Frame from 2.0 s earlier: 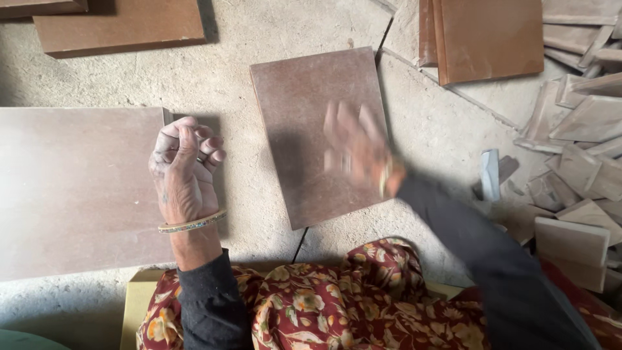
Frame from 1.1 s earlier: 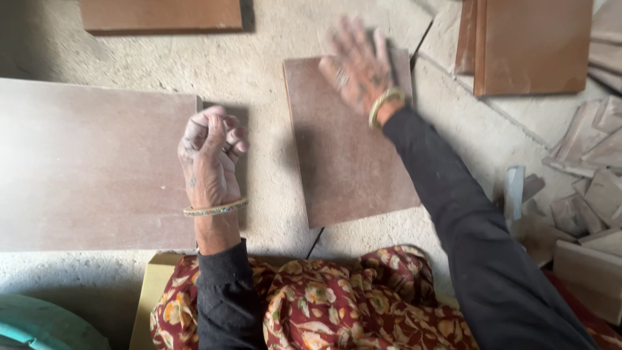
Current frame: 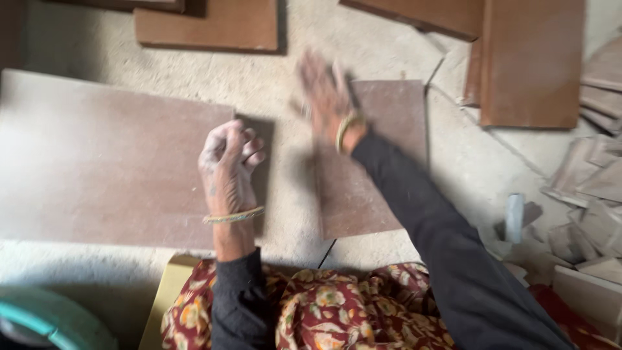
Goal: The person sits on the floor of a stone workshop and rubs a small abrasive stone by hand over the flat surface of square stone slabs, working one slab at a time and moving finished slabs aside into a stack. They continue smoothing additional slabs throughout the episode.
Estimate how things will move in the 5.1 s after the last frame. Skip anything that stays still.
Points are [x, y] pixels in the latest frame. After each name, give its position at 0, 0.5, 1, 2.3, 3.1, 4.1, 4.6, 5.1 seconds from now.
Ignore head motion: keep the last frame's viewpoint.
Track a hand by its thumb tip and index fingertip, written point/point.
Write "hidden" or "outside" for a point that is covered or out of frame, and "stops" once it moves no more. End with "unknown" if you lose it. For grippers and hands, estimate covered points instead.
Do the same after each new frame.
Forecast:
left hand: [234, 128]/[237, 125] [235, 130]/[238, 130] [259, 129]/[262, 129] [272, 126]/[276, 126] [249, 121]/[255, 120] [246, 128]/[251, 128] [254, 124]/[258, 126] [255, 125]/[260, 126]
right hand: [288, 99]/[290, 56] [272, 93]/[284, 46] [291, 103]/[315, 64] [300, 102]/[315, 65] [313, 136]/[310, 93] [312, 77]/[329, 40] [285, 111]/[303, 73] [334, 179]/[351, 142]

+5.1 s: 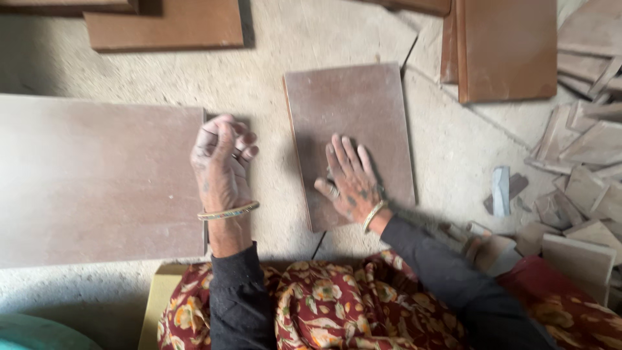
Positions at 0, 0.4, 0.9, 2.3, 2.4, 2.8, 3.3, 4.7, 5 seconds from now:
small blue-grey abrasive stone: hidden hidden hidden hidden hidden hidden hidden [316, 168] [282, 72]
left hand: [226, 122]/[232, 123] [87, 155]/[95, 153] [29, 206]/[40, 194] [105, 178]/[113, 170] [107, 174]/[114, 166] [116, 157]/[123, 148] [139, 152]/[148, 149] [164, 143]/[171, 137] [170, 137]/[177, 134]
right hand: [318, 169]/[332, 130] [309, 115]/[323, 75] [277, 97]/[275, 55] [290, 177]/[295, 135] [281, 123]/[292, 80] [285, 132]/[293, 89] [279, 57]/[282, 4] [306, 179]/[311, 143] [275, 81]/[281, 43]

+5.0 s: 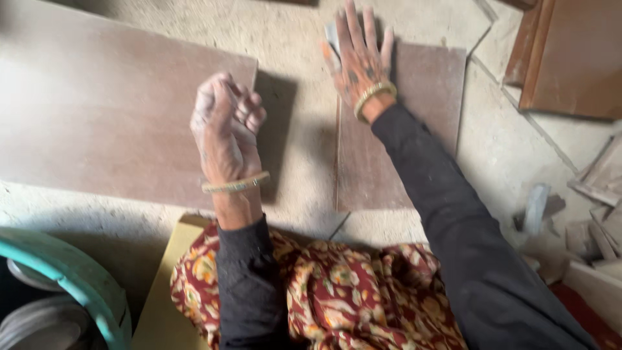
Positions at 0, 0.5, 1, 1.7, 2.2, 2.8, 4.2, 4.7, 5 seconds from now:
dusty brown rectangular stone slab: [399, 127] [399, 127] [399, 127] [399, 127] [399, 127] [399, 127] [388, 106] [388, 118] [391, 138]
small blue-grey abrasive stone: [336, 41] hidden hidden [381, 162] [412, 167] hidden [448, 113] [448, 107] [444, 102]
left hand: [221, 86]/[226, 84] [212, 83]/[218, 79] [220, 77]/[227, 78] [208, 84]/[216, 61] [188, 85]/[203, 75] [190, 82]/[199, 65] [331, 87]/[290, 35] [335, 89]/[302, 67] [326, 172]/[299, 148]
right hand: [327, 49]/[342, 9] [323, 156]/[329, 120] [335, 176]/[346, 145] [370, 175]/[386, 146] [395, 174]/[415, 149] [423, 165]/[453, 151] [435, 127]/[444, 108] [444, 110]/[448, 96] [440, 108]/[439, 93]

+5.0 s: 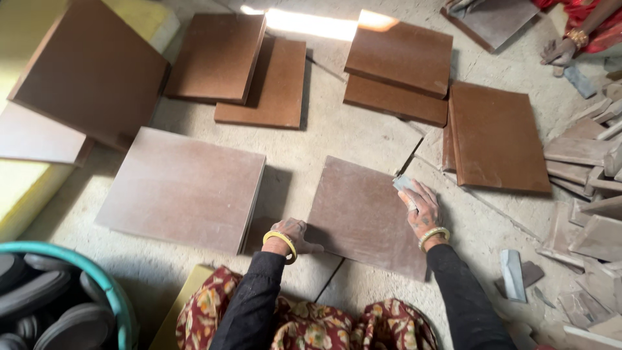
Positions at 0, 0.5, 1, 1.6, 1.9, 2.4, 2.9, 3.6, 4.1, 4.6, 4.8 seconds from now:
small blue-grey abrasive stone: [406, 189] [406, 223] [394, 200] [408, 191] hidden hidden hidden hidden hidden hidden hidden
left hand: [323, 249]/[301, 232] [311, 254]/[290, 260] [319, 266]/[305, 268] [316, 231]/[302, 224] [317, 233]/[302, 227] [316, 237]/[299, 232] [311, 242]/[295, 235] [311, 245]/[296, 237] [316, 242]/[304, 233] [268, 199]/[265, 192] [246, 210]/[240, 197]
right hand: [404, 193]/[400, 182] [396, 223]/[423, 213] [392, 213]/[399, 191] [386, 200]/[414, 187] [396, 192]/[412, 178] [393, 194]/[407, 176] [397, 174]/[407, 157] [372, 168]/[375, 152] [387, 159]/[406, 144] [286, 211]/[295, 181] [297, 269]/[292, 236]

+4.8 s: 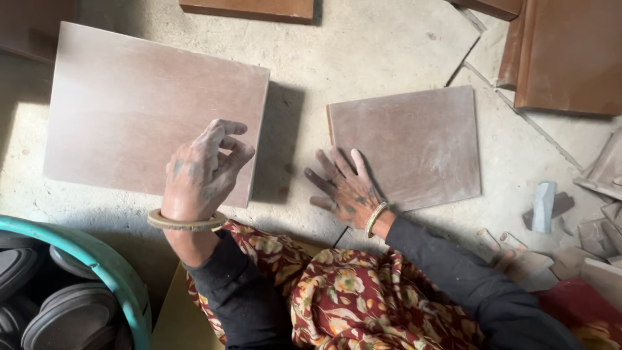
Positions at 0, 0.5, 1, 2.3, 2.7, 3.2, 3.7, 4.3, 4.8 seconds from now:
left hand: [249, 148]/[239, 131] [271, 142]/[260, 123] [279, 143]/[266, 119] [294, 146]/[291, 120] [289, 147]/[284, 122] [286, 149]/[286, 135] [289, 148]/[283, 127] [287, 150]/[287, 132] [292, 127]/[295, 114]
right hand: [310, 203]/[302, 167] [311, 155]/[311, 117] [302, 99]/[297, 63] [297, 112]/[295, 81] [412, 77]/[437, 52] [442, 75]/[461, 55] [387, 93]/[407, 67] [345, 104]/[353, 60] [289, 119]/[305, 79]

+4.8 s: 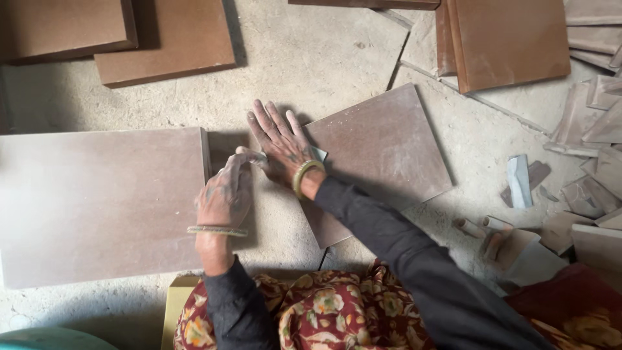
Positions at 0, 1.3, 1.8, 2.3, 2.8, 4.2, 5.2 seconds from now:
small blue-grey abrasive stone: [314, 156] hidden [322, 148] [329, 133] [318, 133] [323, 128] [400, 176]
left hand: [246, 168]/[247, 154] [277, 165]/[270, 134] [249, 149]/[238, 130] [245, 156]/[234, 130] [219, 150]/[207, 121] [107, 169]/[99, 157] [217, 140]/[216, 129]
right hand: [246, 156]/[252, 114] [370, 100]/[389, 72] [254, 141]/[265, 102] [259, 134]/[261, 93] [250, 150]/[255, 109] [257, 147]/[258, 107] [346, 171]/[353, 141]

